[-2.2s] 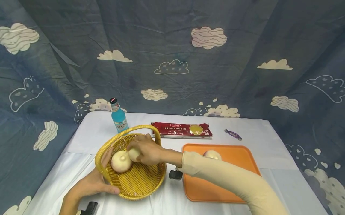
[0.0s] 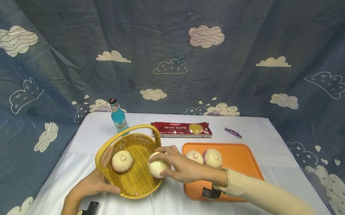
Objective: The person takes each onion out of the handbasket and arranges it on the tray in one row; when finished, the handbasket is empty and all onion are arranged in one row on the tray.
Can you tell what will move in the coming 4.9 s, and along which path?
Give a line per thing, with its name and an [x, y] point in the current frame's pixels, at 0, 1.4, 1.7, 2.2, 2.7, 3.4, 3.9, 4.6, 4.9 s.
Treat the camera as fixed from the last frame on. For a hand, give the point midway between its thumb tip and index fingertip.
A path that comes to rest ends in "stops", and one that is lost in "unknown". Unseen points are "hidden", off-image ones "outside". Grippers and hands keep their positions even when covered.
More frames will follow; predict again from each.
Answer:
white onion: [158, 165] [179, 155] [185, 155] [191, 155] [198, 154] [209, 152] [217, 151] [227, 151] [230, 150]
right hand: [160, 168] [181, 157] [186, 156] [191, 156] [198, 154] [209, 151] [217, 149] [227, 147] [230, 146]

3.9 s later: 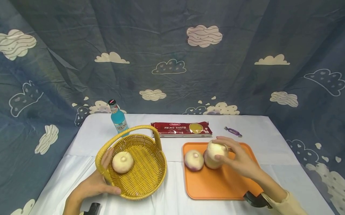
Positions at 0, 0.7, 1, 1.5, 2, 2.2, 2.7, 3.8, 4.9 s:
white onion: [217, 150] [227, 150] [230, 149] [234, 152] [233, 156] [233, 157] stops
right hand: [217, 148] [226, 147] [230, 146] [233, 148] [233, 152] [233, 153] [231, 153] [232, 152] [215, 146]

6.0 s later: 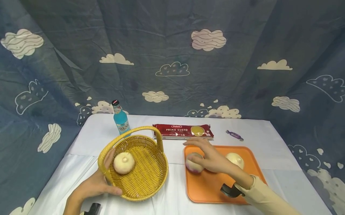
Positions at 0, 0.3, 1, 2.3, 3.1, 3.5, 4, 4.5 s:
right hand: [191, 150] [187, 152] [173, 156] [150, 163] [136, 162] [131, 161] [127, 162] [126, 163]

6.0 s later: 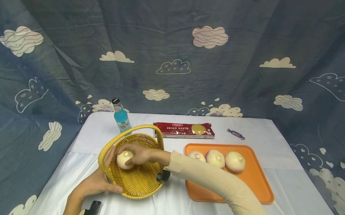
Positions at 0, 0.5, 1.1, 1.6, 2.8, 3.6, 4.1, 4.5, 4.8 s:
white onion: [126, 159] [129, 158] [130, 164] [133, 167] [145, 168] [157, 166] [171, 162] [182, 161] [191, 158]
right hand: [128, 159] [130, 159] [132, 164] [134, 167] [145, 168] [157, 166] [171, 161] [183, 159] [193, 157]

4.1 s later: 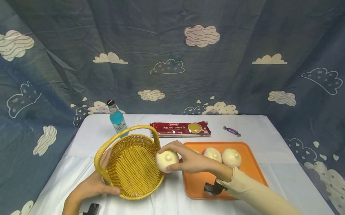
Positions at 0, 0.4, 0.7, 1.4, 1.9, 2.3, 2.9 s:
white onion: [167, 161] [178, 159] [188, 157] [211, 151] [228, 151] [245, 150] [255, 152]
right hand: [168, 160] [179, 158] [189, 156] [213, 148] [230, 147] [245, 146] [256, 148]

